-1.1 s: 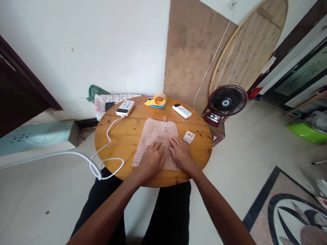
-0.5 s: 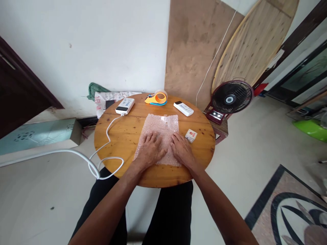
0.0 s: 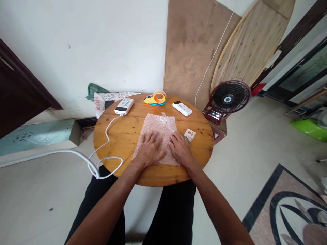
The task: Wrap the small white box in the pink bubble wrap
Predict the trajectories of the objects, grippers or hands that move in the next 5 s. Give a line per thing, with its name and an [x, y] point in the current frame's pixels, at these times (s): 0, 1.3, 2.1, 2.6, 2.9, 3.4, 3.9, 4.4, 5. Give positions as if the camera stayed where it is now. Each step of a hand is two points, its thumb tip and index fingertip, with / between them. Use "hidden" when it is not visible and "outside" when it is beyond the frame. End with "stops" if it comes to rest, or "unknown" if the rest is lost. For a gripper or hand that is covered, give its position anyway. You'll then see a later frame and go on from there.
small white box: [190, 135] [190, 135] [190, 135] [189, 135] [188, 135] [190, 131] [152, 137] [167, 134] [163, 137]
left hand: [164, 151]/[162, 139] [171, 156]/[169, 141] [171, 156]/[169, 142] unknown
right hand: [170, 142]/[169, 138] [174, 142]/[171, 137] [179, 141]/[173, 135] [188, 138]/[193, 127] [189, 139]/[192, 129] [189, 133]/[196, 127] [153, 138]/[152, 129] [167, 134]/[167, 127] [162, 140]/[162, 130]

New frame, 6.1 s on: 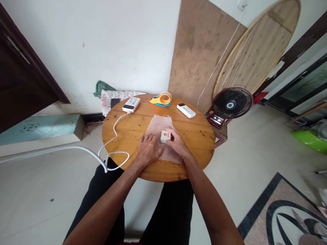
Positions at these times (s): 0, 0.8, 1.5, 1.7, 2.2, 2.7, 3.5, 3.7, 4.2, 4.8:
pink bubble wrap sheet: [161, 139] [161, 139] [161, 139] [161, 139] [161, 139] [161, 139] [162, 140] [162, 140] [163, 139] [167, 131]
left hand: [161, 148]/[159, 135] [161, 148]/[159, 135] [161, 148]/[159, 134] [161, 148]/[159, 135] [161, 148]/[159, 134] [162, 148]/[159, 135] [156, 157]/[158, 158] [158, 156]/[158, 159] [159, 152]/[159, 154] [164, 131]/[164, 133]
right hand: [167, 142]/[164, 130] [166, 141]/[165, 130] [166, 141]/[165, 131] [166, 141]/[165, 130] [168, 141]/[166, 129] [168, 141]/[166, 129] [170, 138]/[169, 129] [173, 137]/[171, 128] [174, 133]/[173, 128] [171, 136]/[172, 126]

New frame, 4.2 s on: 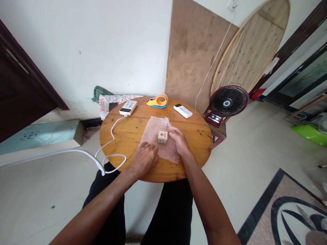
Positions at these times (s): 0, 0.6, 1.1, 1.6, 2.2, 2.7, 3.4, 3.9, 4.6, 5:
pink bubble wrap sheet: [159, 140] [163, 131] [162, 130] [162, 131] [162, 133] stops
left hand: [155, 153]/[156, 155] [160, 132]/[160, 133] [161, 134]/[161, 128] [162, 134]/[160, 135] [162, 138]/[160, 138] [161, 137]/[159, 138] [162, 137]/[159, 138] [164, 136]/[159, 138] [150, 135]/[149, 138] [152, 136]/[146, 136]
right hand: [170, 133]/[169, 128] [166, 136]/[168, 126] [169, 133]/[168, 134] [166, 133]/[167, 135] [168, 136]/[170, 138] [168, 135]/[170, 138] [165, 138]/[164, 137] [164, 140]/[161, 137] stops

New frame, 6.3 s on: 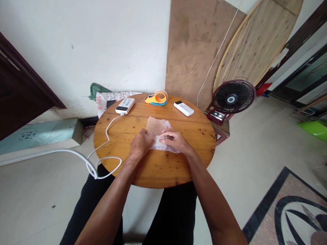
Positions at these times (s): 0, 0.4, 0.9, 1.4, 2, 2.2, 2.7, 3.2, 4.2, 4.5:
pink bubble wrap sheet: [159, 135] [160, 135] [164, 134] [166, 134] [165, 133] [165, 134] [166, 133] [166, 133] [167, 132] [161, 130]
left hand: [152, 138]/[148, 134] [154, 136]/[146, 125] [161, 136]/[158, 132] [157, 144]/[163, 137] [160, 143]/[166, 144] stops
right hand: [161, 141]/[159, 138] [162, 141]/[160, 138] [163, 141]/[159, 138] [163, 141]/[163, 137] [165, 140]/[163, 138] [166, 139]/[164, 138] [170, 136]/[167, 134] [174, 141]/[175, 144] [171, 136]/[176, 128] [167, 135]/[175, 123]

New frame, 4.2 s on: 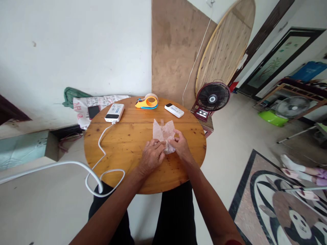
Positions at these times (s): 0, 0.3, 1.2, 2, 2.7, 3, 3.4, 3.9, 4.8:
pink bubble wrap sheet: [165, 136] [159, 135] [158, 134] [161, 136] stops
left hand: [161, 151]/[166, 150] [161, 151]/[166, 149] [162, 147]/[160, 140] [161, 147]/[162, 142] [161, 149]/[163, 139] [159, 149]/[163, 141] [160, 149]/[168, 138] [160, 150]/[166, 140] [161, 150]/[170, 145]
right hand: [169, 140]/[172, 131] [166, 139]/[171, 127] [165, 150]/[164, 132] [172, 145]/[169, 130] [164, 132]/[159, 133] [167, 129]/[162, 130] [163, 131]/[157, 126] [163, 126]/[162, 120] [166, 122]/[163, 117]

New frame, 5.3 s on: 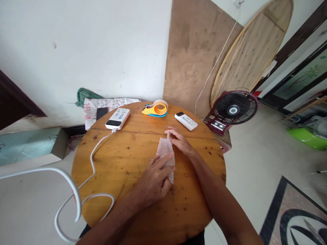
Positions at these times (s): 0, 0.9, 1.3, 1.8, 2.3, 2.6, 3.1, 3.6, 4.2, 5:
pink bubble wrap sheet: [166, 157] [166, 157] [166, 157] [167, 158] [166, 158] [166, 157] [167, 156] [166, 159] [163, 175] [161, 180]
left hand: [164, 178]/[176, 172] [164, 177]/[175, 169] [164, 177]/[176, 168] [164, 176]/[175, 167] [165, 176]/[173, 166] [164, 177]/[172, 166] [164, 177]/[171, 165] [164, 174]/[170, 165] [162, 174]/[159, 155] [158, 181]/[161, 171]
right hand: [170, 140]/[165, 134] [166, 140]/[168, 140] [173, 139]/[175, 143] [167, 143]/[171, 145] [167, 142]/[169, 144] [169, 141]/[172, 144] [171, 143]/[174, 144] [170, 150]/[174, 151] [171, 181]/[171, 180] [167, 193]/[168, 197]

